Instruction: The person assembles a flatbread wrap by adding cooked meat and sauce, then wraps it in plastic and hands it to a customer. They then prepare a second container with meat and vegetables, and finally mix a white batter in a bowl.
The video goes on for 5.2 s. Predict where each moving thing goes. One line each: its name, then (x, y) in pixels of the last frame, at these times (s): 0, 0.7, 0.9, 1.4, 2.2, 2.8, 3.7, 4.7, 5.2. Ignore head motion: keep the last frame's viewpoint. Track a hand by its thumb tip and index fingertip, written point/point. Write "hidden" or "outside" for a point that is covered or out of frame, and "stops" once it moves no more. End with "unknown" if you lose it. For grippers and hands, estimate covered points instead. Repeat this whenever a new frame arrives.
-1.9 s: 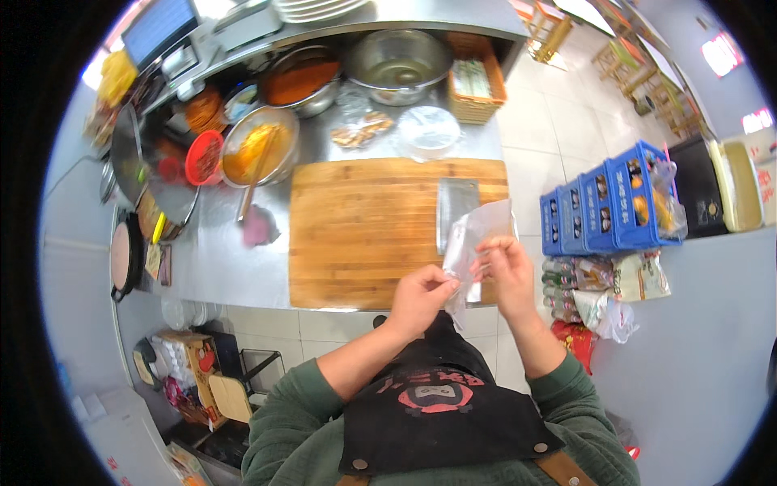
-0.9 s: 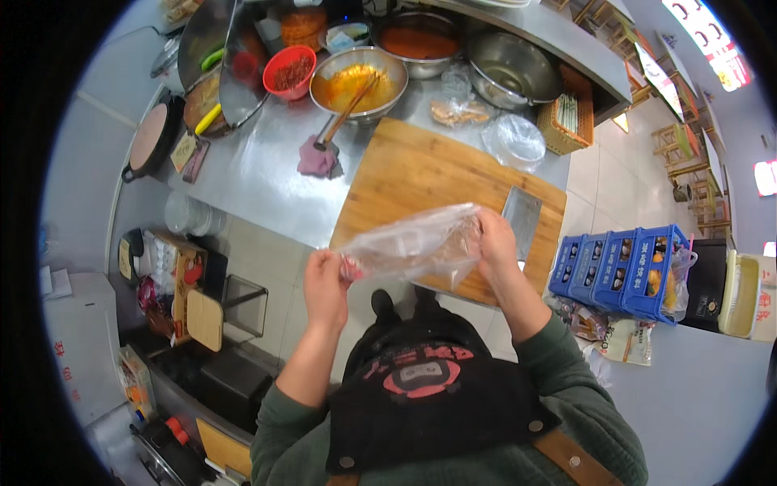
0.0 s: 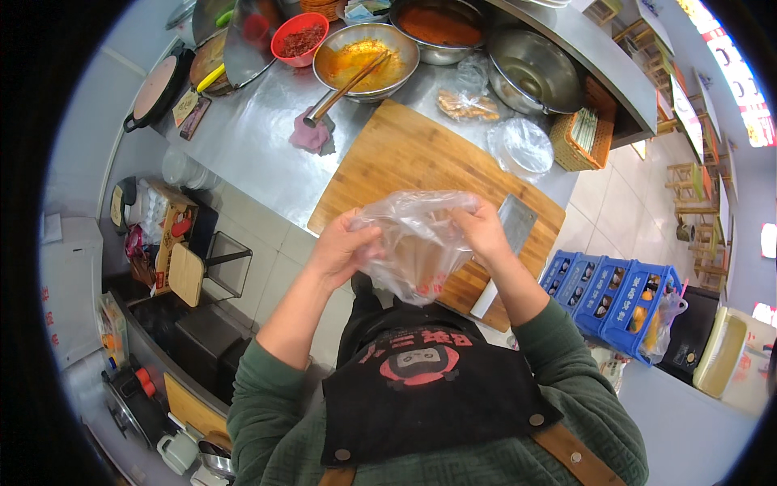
clear plastic carrier bag with red print: (415, 243) (411, 214) (424, 217) (423, 219) (431, 221) hidden hidden hidden hidden
sliced cooked meat: hidden hidden hidden hidden hidden hidden hidden (219, 360) (209, 346)
black foam box lid: hidden hidden hidden hidden hidden (236, 390) (253, 378) (248, 402) (248, 382)
left hand: (377, 228)/(375, 225) (411, 228)/(420, 212) (404, 236)/(408, 230) (402, 227)/(403, 222) (333, 290)/(338, 280) (280, 383)/(278, 381) (282, 389)/(283, 399) (272, 407)/(272, 416) (282, 388)/(276, 399)
right hand: (446, 217)/(442, 207) (463, 213)/(461, 206) (476, 209)/(480, 197) (452, 223)/(448, 212) (465, 220)/(466, 200) (228, 302)/(229, 296) (217, 360)/(217, 359) (206, 358)/(206, 361) (197, 348)/(199, 349)

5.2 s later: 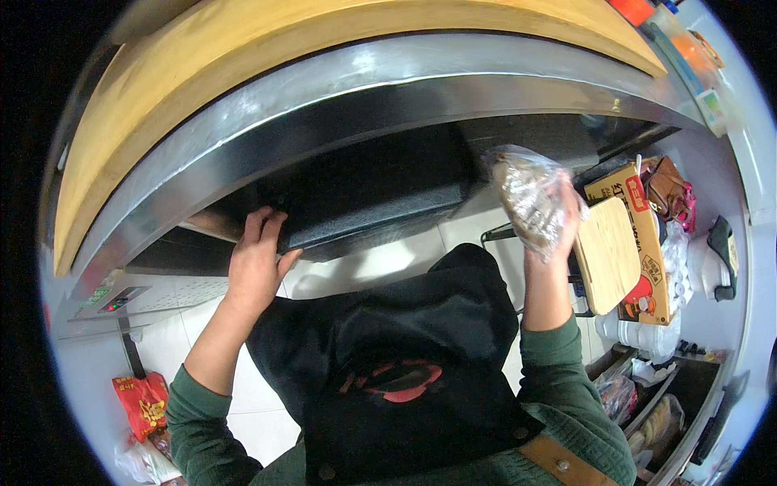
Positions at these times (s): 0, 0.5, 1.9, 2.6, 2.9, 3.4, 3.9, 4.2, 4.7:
small clear meat bag: (531, 198) (459, 313) hidden hidden hidden hidden hidden hidden hidden
sliced cooked meat: (531, 202) (454, 320) hidden hidden hidden hidden hidden hidden hidden
left hand: (293, 254)/(280, 217) (364, 340)/(378, 283) unknown
right hand: (560, 178)/(552, 176) (515, 271)/(504, 249) unknown

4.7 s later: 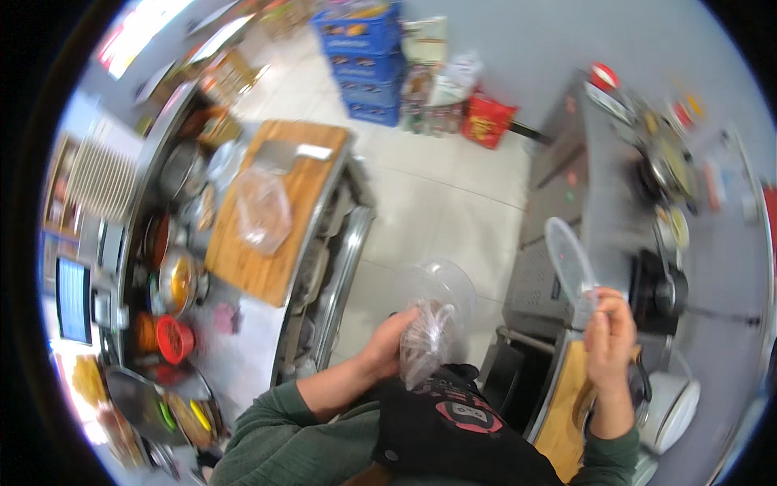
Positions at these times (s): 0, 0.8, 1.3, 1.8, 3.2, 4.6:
small clear meat bag: (426, 343) (280, 309) (272, 309) (251, 328) (248, 282) (193, 214)
clear round plastic container: (436, 293) (266, 283) (254, 277) (235, 279) (235, 279) (254, 275)
clear round plastic lid: (569, 264) (225, 172) (223, 243) stops
sliced cooked meat: (425, 345) (300, 318) (298, 317) (287, 333) (279, 283) (286, 274)
left hand: (414, 309)/(435, 311) (262, 301)/(273, 293) (254, 303)/(265, 299) (240, 303)/(259, 294) (249, 294)/(258, 282) (257, 280)/(251, 270)
right hand: (600, 309)/(596, 307) (250, 176)/(248, 173) (231, 244)/(230, 244) (238, 303)/(233, 303) (246, 259)/(246, 256) (198, 216)/(197, 217)

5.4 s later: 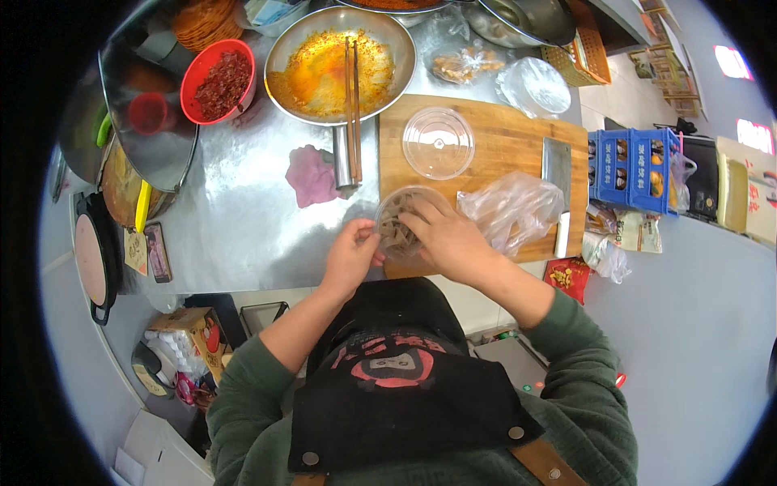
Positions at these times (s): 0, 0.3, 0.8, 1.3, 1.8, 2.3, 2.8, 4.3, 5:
sliced cooked meat: (402, 226) (406, 220) (417, 218) (422, 226) (419, 223) (404, 223) (421, 232) (407, 225) (418, 227)
left hand: (376, 234)/(375, 226) (386, 231)/(383, 230) (386, 233)/(385, 231) (387, 235)/(384, 229) (387, 236)/(383, 224) (386, 234)/(385, 229) (386, 236)/(386, 230) (376, 233)/(375, 223) (320, 167)/(344, 168)
right hand: (420, 236)/(402, 206) (415, 235)/(404, 212) (444, 237)/(429, 216) (457, 250)/(446, 230) (463, 223)/(459, 196) (417, 231)/(406, 204) (448, 246)/(442, 223) (419, 226)/(420, 216) (453, 231)/(456, 218)

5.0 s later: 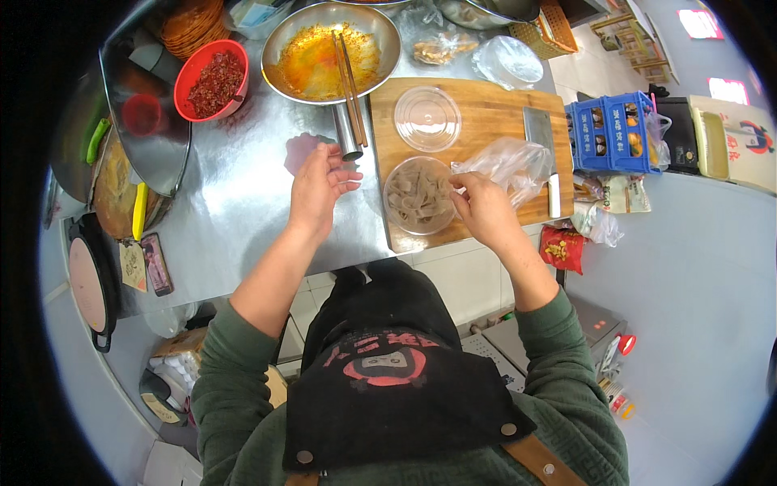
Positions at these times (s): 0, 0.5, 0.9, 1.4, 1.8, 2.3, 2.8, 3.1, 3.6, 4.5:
steel pan with orange sauce: (330, 53) (328, 57) (330, 67) (312, 183) (305, 188) (293, 201) (293, 225) (298, 233) (297, 230) (294, 227)
pair of long wooden chopsticks: (350, 89) (347, 91) (346, 103) (331, 225) (326, 229) (312, 242) (306, 272) (309, 279) (305, 277) (302, 273)
pinch of pale vegetable strips: hidden hidden hidden hidden (331, 71) (355, 49) (401, 106) (418, 193) stops
left hand: (321, 146)/(342, 149) (342, 121)/(346, 131) (332, 141)/(348, 155) (327, 294)/(344, 289) (326, 294)/(341, 289) (310, 303)/(326, 302) (296, 327)/(308, 323) (295, 331)/(308, 326) (291, 328)/(304, 327) (288, 323)/(299, 325)
right hand: (454, 194)/(455, 182) (443, 188)/(436, 189) (430, 49)/(422, 50) (346, 83)/(324, 53) (350, 85)/(335, 74) (346, 50)/(350, 46) (395, 112)/(398, 105) (422, 189)/(420, 175) (430, 190)/(426, 165) (449, 211)/(438, 196)

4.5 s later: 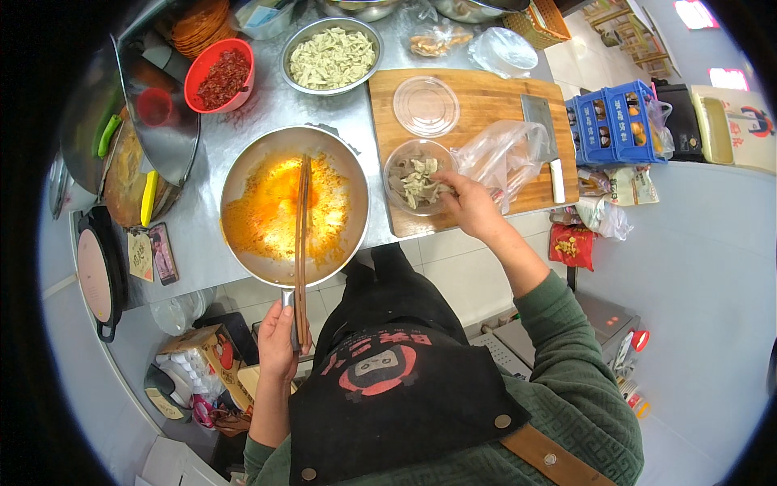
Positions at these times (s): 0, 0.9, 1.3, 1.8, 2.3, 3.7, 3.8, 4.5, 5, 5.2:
clear round plastic lid: (425, 106) (425, 106) (425, 106) (425, 106) (428, 106) (428, 178) (429, 179) (425, 176) (427, 156) (414, 161)
steel pan with orange sauce: (295, 207) (295, 198) (292, 195) (295, 180) (327, 90) (330, 48) stops
pair of long wooden chopsticks: (302, 253) (303, 243) (302, 238) (304, 227) (329, 138) (333, 76) stops
pinch of pale vegetable strips: (419, 180) (419, 180) (419, 180) (419, 180) (419, 180) hidden hidden hidden hidden (413, 163)
left hand: (288, 304)/(299, 308) (289, 296)/(300, 296) (290, 294)/(302, 290) (291, 283)/(303, 280) (308, 182)/(326, 184) (419, 187)/(417, 153) (421, 187)/(420, 153) (434, 218)/(449, 179) (441, 191)/(448, 149) (401, 217)/(398, 188)
right hand: (450, 194)/(438, 179) (441, 167)/(435, 159) (422, 168)/(410, 159) (403, 93)/(392, 85) (435, 132)/(434, 132) (454, 202)/(451, 208) (454, 203)/(451, 209) (443, 210)/(441, 213) (444, 193)/(438, 195) (446, 184)/(438, 187)

